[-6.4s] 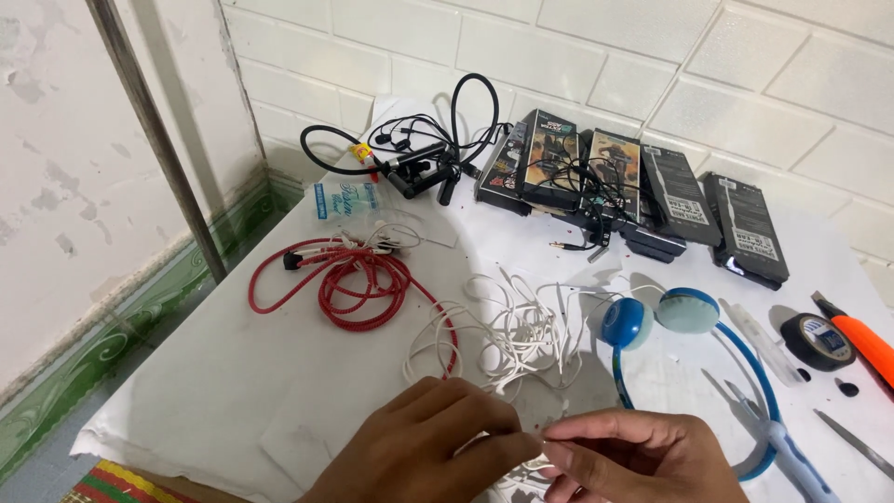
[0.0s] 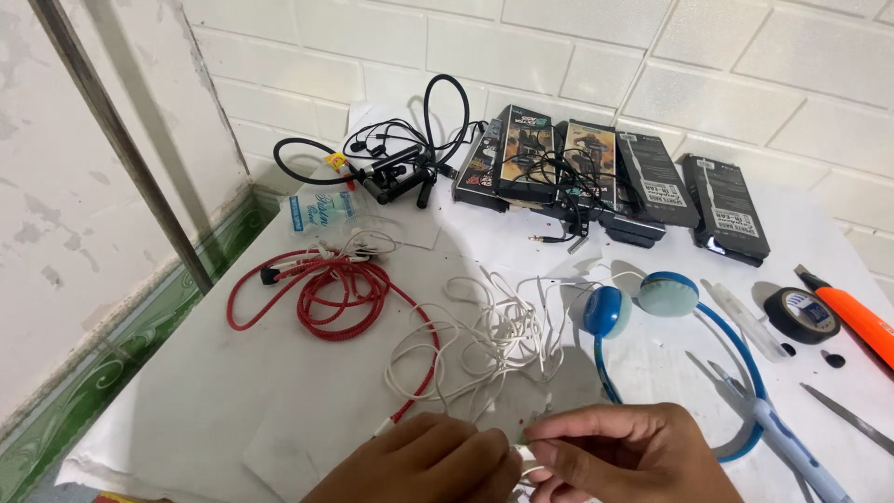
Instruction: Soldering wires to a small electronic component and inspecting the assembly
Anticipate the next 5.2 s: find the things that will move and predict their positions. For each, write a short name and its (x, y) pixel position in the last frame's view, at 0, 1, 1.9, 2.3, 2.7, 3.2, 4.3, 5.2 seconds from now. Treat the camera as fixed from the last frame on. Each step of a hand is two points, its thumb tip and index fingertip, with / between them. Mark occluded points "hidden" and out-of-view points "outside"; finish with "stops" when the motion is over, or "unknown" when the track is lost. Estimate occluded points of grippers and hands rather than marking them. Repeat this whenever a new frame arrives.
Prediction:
small white plastic earphone housing: (525, 461) (527, 457) (531, 437) (529, 440) (526, 441) (529, 442) (528, 459) (531, 455)
left hand: (500, 482)/(518, 457) (518, 482)/(520, 442) (490, 436)/(498, 401) (502, 454)/(514, 443) (483, 445)/(509, 428) (488, 466)/(511, 447) (505, 476)/(510, 463) (511, 473)/(509, 465)
right hand: (535, 449)/(518, 435) (547, 446)/(524, 428) (549, 432)/(530, 415) (548, 433)/(529, 415) (544, 431)/(525, 412) (550, 434)/(530, 415) (557, 453)/(536, 427) (547, 462)/(535, 437)

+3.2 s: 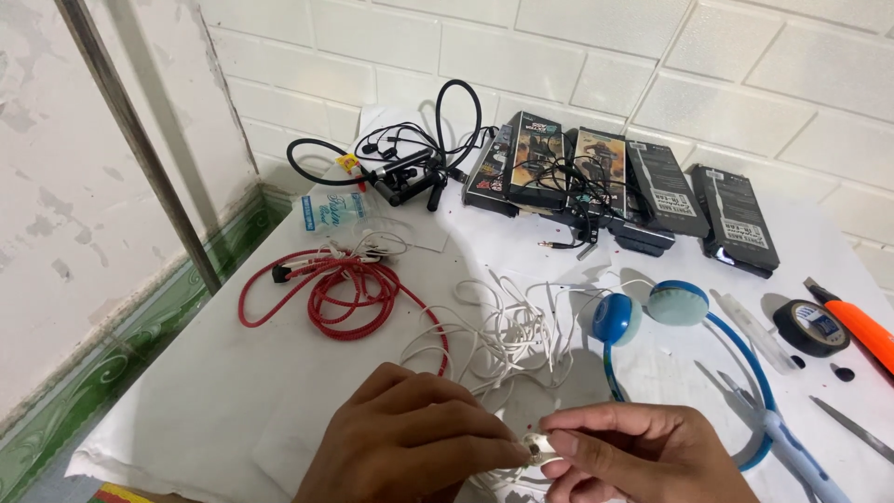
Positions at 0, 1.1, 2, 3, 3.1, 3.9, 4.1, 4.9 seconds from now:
small white plastic earphone housing: (539, 447) (538, 464) (541, 461) (524, 443) (523, 440) (522, 463) stops
small round black speaker driver: hidden hidden hidden hidden hidden (587, 447) (578, 439) (561, 444)
left hand: (502, 469)/(524, 452) (518, 480)/(524, 468) (525, 477)/(522, 469) (485, 474)/(493, 453) (481, 497)/(492, 447) (487, 477)/(483, 476) (490, 477)/(484, 475) (497, 483)/(487, 481)
right hand: (558, 440)/(538, 421) (564, 459)/(543, 433) (555, 468)/(542, 443) (584, 469)/(561, 454) (590, 498)/(563, 471) (597, 452)/(577, 409) (594, 451)/(563, 403) (582, 460)/(552, 423)

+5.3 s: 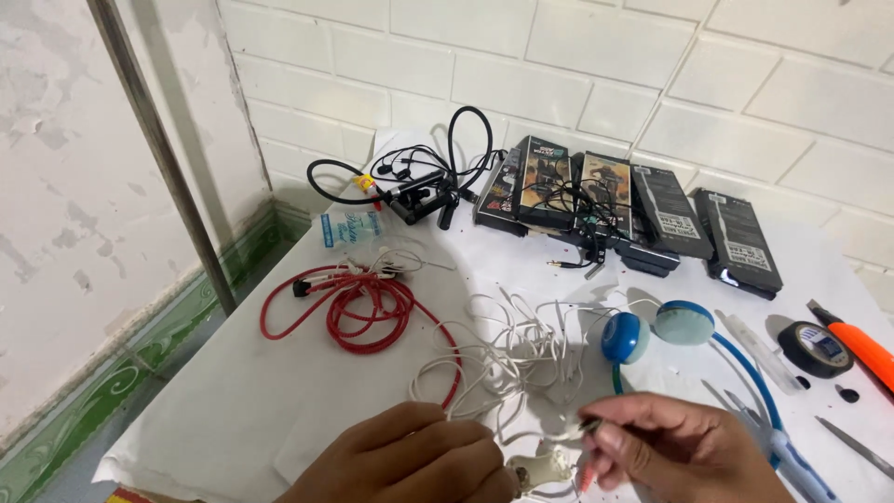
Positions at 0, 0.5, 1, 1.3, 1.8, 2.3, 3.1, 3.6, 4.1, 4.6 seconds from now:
small white plastic earphone housing: (539, 472) (542, 479) (537, 484) (534, 495) hidden hidden (523, 483) (530, 487) (544, 488) (559, 486)
small round black speaker driver: (590, 423) (614, 396) (561, 472) (562, 485) (544, 488) (541, 487) (540, 481) (546, 485) (558, 486) (567, 475)
left hand: (513, 486)/(509, 481) (517, 488)/(512, 478) (524, 485)/(501, 489) (505, 499)/(514, 492) (504, 488)/(506, 483) (512, 490)/(505, 490) (515, 491)/(517, 486) (511, 497)/(526, 486) outside/(539, 484) (534, 497)/(546, 480)
right hand: (604, 444)/(581, 416) (627, 416)/(611, 414) (578, 498)/(562, 465) outside/(562, 496) (562, 494)/(550, 485) (586, 494)/(552, 483) (574, 497)/(537, 459) outside/(545, 478) outside/(554, 480) outside/(560, 474)

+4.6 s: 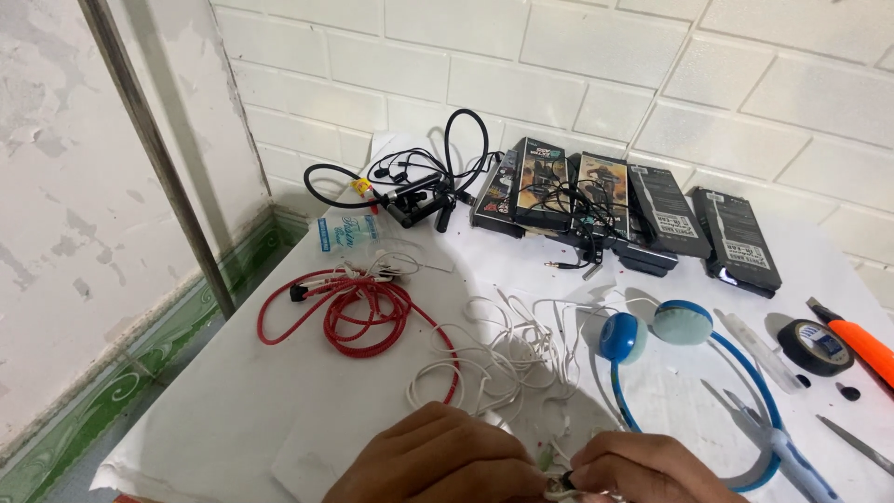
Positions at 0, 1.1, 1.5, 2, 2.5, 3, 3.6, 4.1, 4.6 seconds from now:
small white plastic earphone housing: (556, 490) (528, 490) (534, 488) (549, 495) outside (551, 502) (550, 493) (561, 496) (563, 497)
small round black speaker driver: (567, 479) (532, 481) (530, 475) (547, 485) hidden hidden hidden (548, 496) (551, 495)
left hand: (531, 502)/(543, 485) (516, 479)/(500, 465) (519, 480)/(510, 466) outside/(541, 483) outside/(548, 497) outside outside outside outside
right hand: outside/(560, 477) outside/(525, 500) outside/(528, 491) (557, 500)/(555, 497) outside/(563, 502) outside/(571, 480) outside/(595, 471) outside/(604, 482) outside/(610, 482)

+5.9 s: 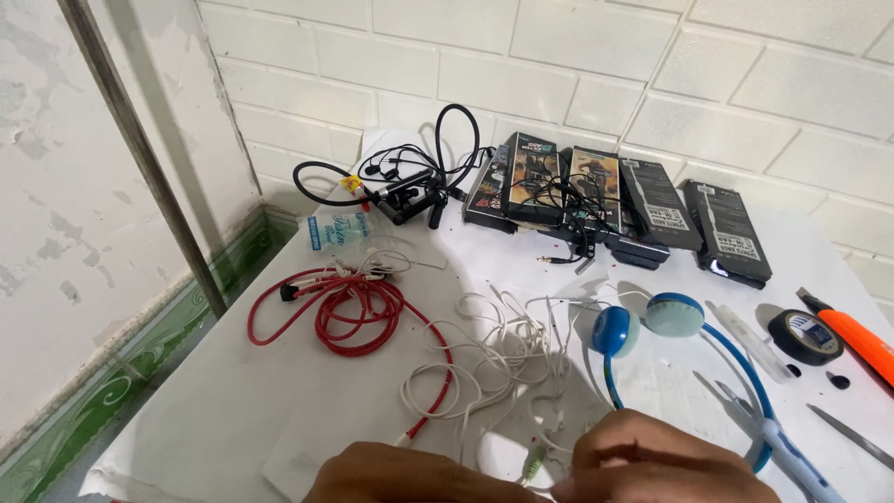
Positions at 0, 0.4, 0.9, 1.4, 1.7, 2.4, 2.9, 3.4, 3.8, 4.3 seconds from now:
small round black speaker driver: hidden hidden (548, 481) (537, 472) (534, 477) (542, 498) outside outside (551, 488) hidden
left hand: outside outside outside/(528, 492) outside/(529, 476) (513, 489)/(525, 488) outside outside outside outside/(535, 441) (553, 495)/(565, 465)
right hand: outside (540, 479)/outside (559, 480)/outside (538, 481)/(547, 488) (544, 485)/outside outside/(529, 474) outside/(546, 483) outside/(563, 484) (564, 486)/(583, 479) (569, 478)/(569, 468)

